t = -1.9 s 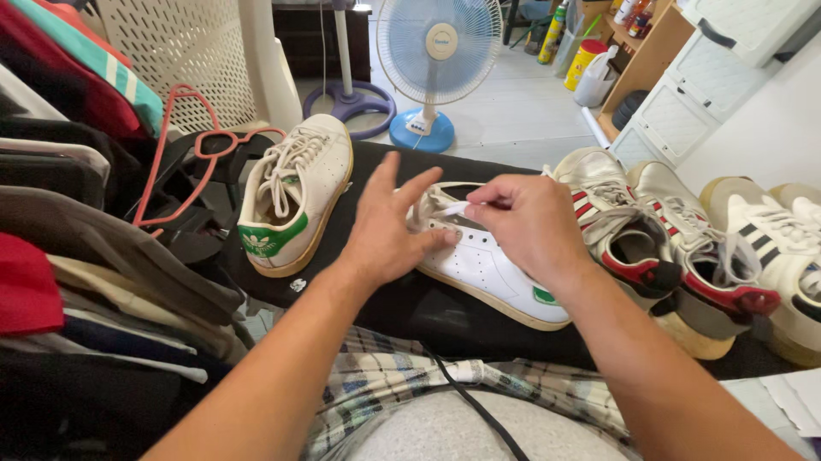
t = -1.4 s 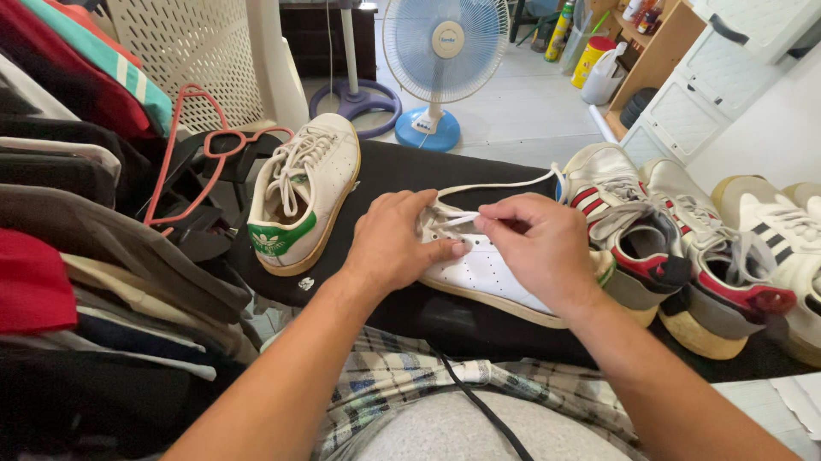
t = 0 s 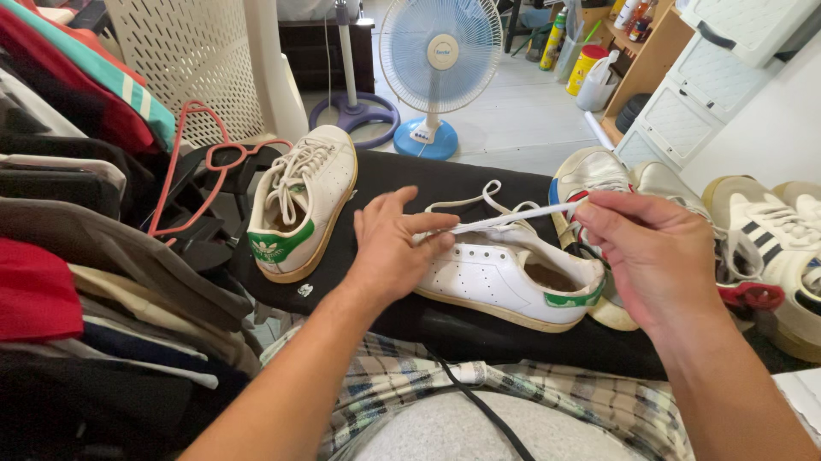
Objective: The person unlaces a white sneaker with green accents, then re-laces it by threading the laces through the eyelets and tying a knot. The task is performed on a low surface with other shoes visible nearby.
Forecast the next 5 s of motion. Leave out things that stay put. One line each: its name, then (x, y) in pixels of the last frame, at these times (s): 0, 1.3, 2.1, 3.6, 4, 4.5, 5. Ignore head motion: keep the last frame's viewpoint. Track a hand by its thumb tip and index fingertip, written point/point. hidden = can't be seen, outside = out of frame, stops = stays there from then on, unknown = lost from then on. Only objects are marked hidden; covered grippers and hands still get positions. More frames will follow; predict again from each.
white sneaker with green heel: (498, 271) (493, 278) (487, 274) (484, 276) (483, 278) (479, 277) (485, 271)
white shoelace: (513, 216) (457, 236) (472, 222) (451, 216) (440, 212) (449, 219) (502, 206)
left hand: (449, 244)/(453, 226) (452, 232)/(452, 219) (456, 235)/(455, 219) (437, 230)/(437, 219) (437, 231)/(437, 221) (442, 235)/(446, 216) (444, 234)/(447, 218)
right hand: (591, 213)/(591, 199) (447, 229)/(457, 215) (484, 212)/(480, 222) (444, 232)/(448, 202) (441, 232)/(449, 228) (458, 218)/(465, 215) (548, 191)/(552, 191)

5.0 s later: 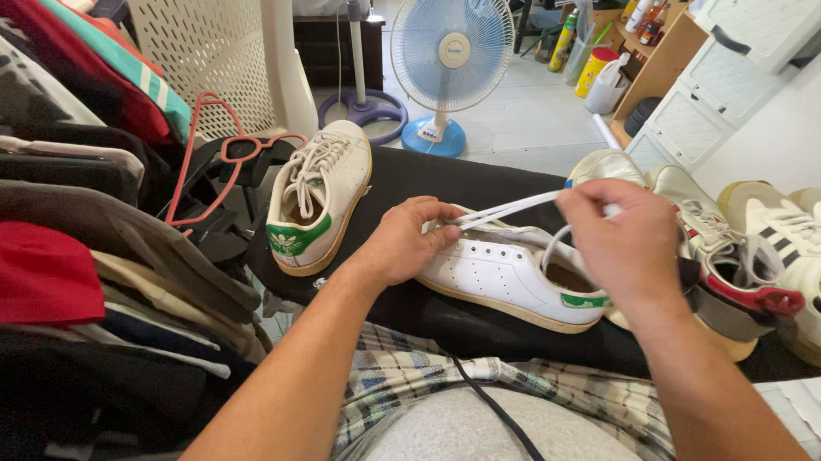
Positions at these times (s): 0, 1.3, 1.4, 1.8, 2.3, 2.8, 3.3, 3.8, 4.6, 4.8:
white sneaker with green heel: (500, 273) (503, 281) (502, 280) (505, 281) (501, 288) (498, 282) (502, 279) (503, 282) (503, 289) (501, 289)
white shoelace: (520, 207) (456, 227) (458, 224) (463, 221) (472, 226) (494, 221) (519, 214) (480, 224) (471, 232) (472, 229)
right hand: (568, 194)/(571, 194) (449, 247)/(448, 213) (455, 238)/(461, 229) (458, 235)/(470, 230) (470, 230)/(475, 226) (509, 217)/(518, 213) (544, 210)/(556, 216) (475, 231)/(487, 177) (466, 236)/(473, 231) (473, 232)/(480, 231)

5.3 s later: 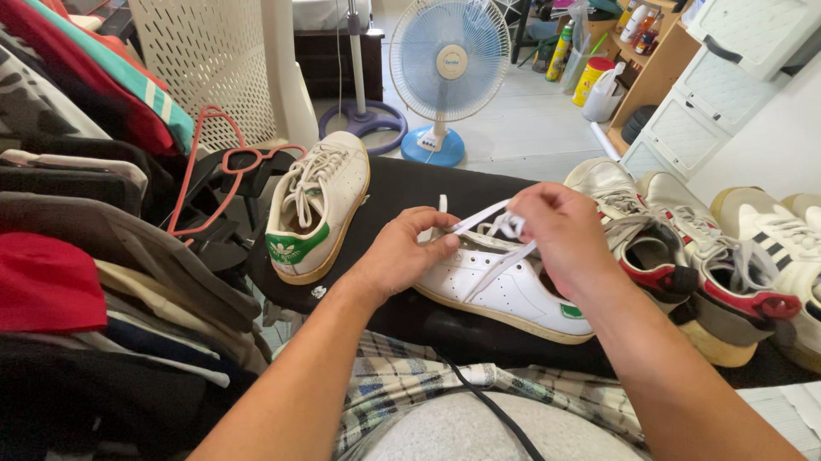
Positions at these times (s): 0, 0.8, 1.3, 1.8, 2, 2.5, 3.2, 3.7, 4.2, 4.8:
white shoelace: (498, 223) (478, 232) (473, 240) (472, 230) (476, 231) (480, 236) (480, 241) (479, 234) (495, 237) (504, 239)
left hand: (458, 243)/(458, 227) (451, 240)/(453, 234) (456, 240)/(455, 231) (458, 249)/(453, 224) (461, 252)/(453, 223) (464, 263)/(439, 201) (434, 226)/(428, 224) (443, 216)/(427, 211) (474, 271)/(419, 206) (451, 258)/(407, 237)
right hand: (514, 203)/(513, 208) (456, 243)/(453, 201) (466, 238)/(474, 235) (483, 227)/(490, 228) (491, 226)/(499, 227) (500, 228)/(508, 229) (491, 239)/(501, 238) (496, 239)/(506, 236) (513, 237)/(524, 236) (516, 229)/(518, 232)

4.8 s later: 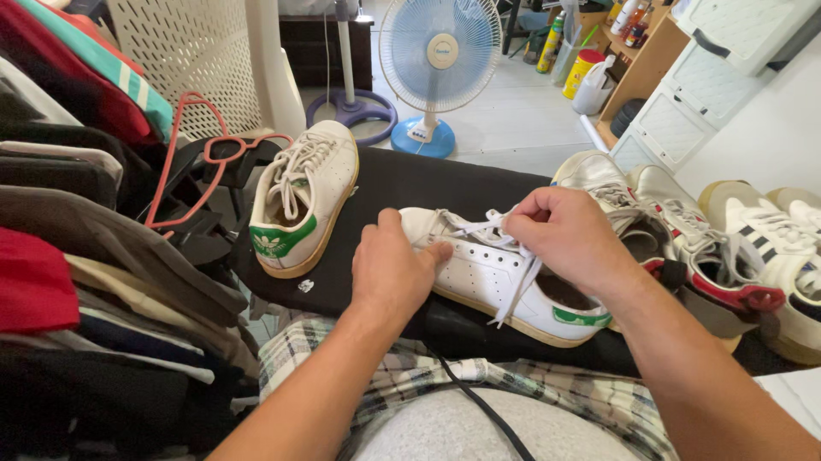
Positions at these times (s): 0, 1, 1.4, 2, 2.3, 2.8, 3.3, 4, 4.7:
white sneaker with green heel: (498, 277) (457, 274) stops
white shoelace: (498, 236) (510, 257) (505, 255) stops
left hand: (443, 255)/(398, 234) (457, 206)/(442, 203) (464, 203)/(464, 193) (457, 205)/(462, 206) (467, 199)/(455, 197) (460, 199)/(460, 198) (480, 205)/(459, 204) (471, 224)/(450, 216) (464, 203)/(473, 194)
right hand: (510, 226)/(512, 229) (517, 212)/(523, 192) (500, 217)/(489, 207) (494, 198)/(481, 191) (488, 194)/(476, 190) (480, 209)/(473, 204) (480, 210)/(477, 204) (481, 215)/(473, 209) (487, 191)/(478, 196)

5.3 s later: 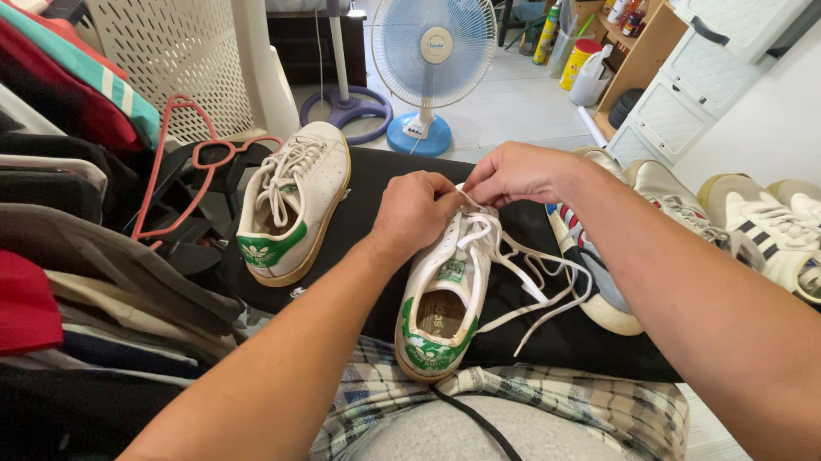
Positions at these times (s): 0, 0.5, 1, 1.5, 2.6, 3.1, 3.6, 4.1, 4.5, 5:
white shoelace: (495, 250) (494, 256) (493, 255) (494, 255) (470, 228) (472, 215) (477, 217) (472, 243) (485, 242) (450, 235)
left hand: (460, 198)/(453, 195) (468, 206)/(450, 212) (468, 235)/(443, 226) (465, 226)/(445, 238) (447, 213)/(419, 201) (451, 217)/(427, 204) (454, 206)/(448, 190) (449, 204)/(431, 191) (419, 207)/(418, 190) (389, 194)/(393, 192)
right hand: (472, 200)/(464, 198) (474, 212)/(470, 209) (472, 210)/(472, 210) (479, 201)/(480, 205) (469, 211)/(471, 213) (464, 234)/(465, 228) (473, 229)/(475, 241) (458, 230)/(455, 254) (505, 213)/(492, 230) (475, 203)/(467, 180)

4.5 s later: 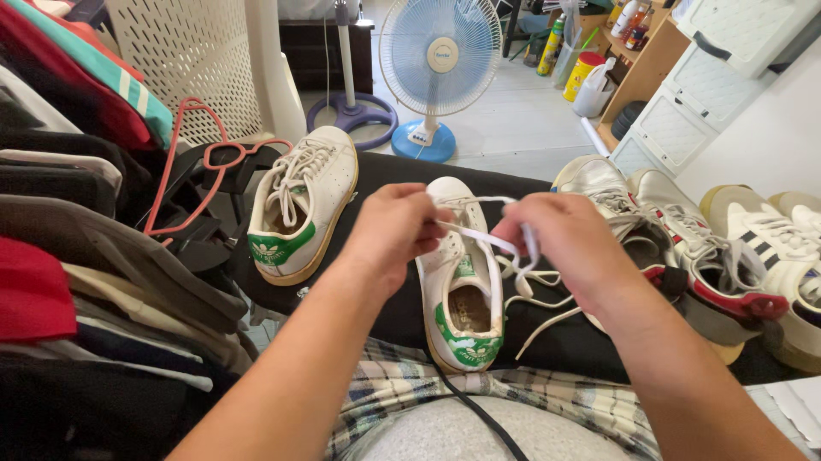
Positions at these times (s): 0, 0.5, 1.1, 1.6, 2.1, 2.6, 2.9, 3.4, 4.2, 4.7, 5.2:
white shoelace: (494, 242) (459, 234) (403, 224) (445, 196) (464, 212) (487, 222) (486, 242) (500, 242) (506, 201) (538, 224) (470, 200)
left hand: (429, 206)/(429, 189) (400, 192)/(404, 190) (279, 144)/(270, 133) (343, 171)/(339, 152) (461, 212)/(440, 206) (410, 226)/(407, 252) (411, 247)/(405, 266) (468, 226)/(474, 206) (440, 187)/(435, 191) (498, 218)/(512, 184) (389, 174)/(385, 164)
right hand: (515, 213)/(502, 230) (485, 203)/(478, 181) (466, 184)/(456, 190) (487, 191)/(485, 199) (471, 209)/(465, 215) (498, 220)/(487, 200) (493, 242)/(486, 242) (503, 236)/(507, 260) (545, 201)/(547, 225) (513, 194)/(513, 210) (542, 220)/(539, 232)

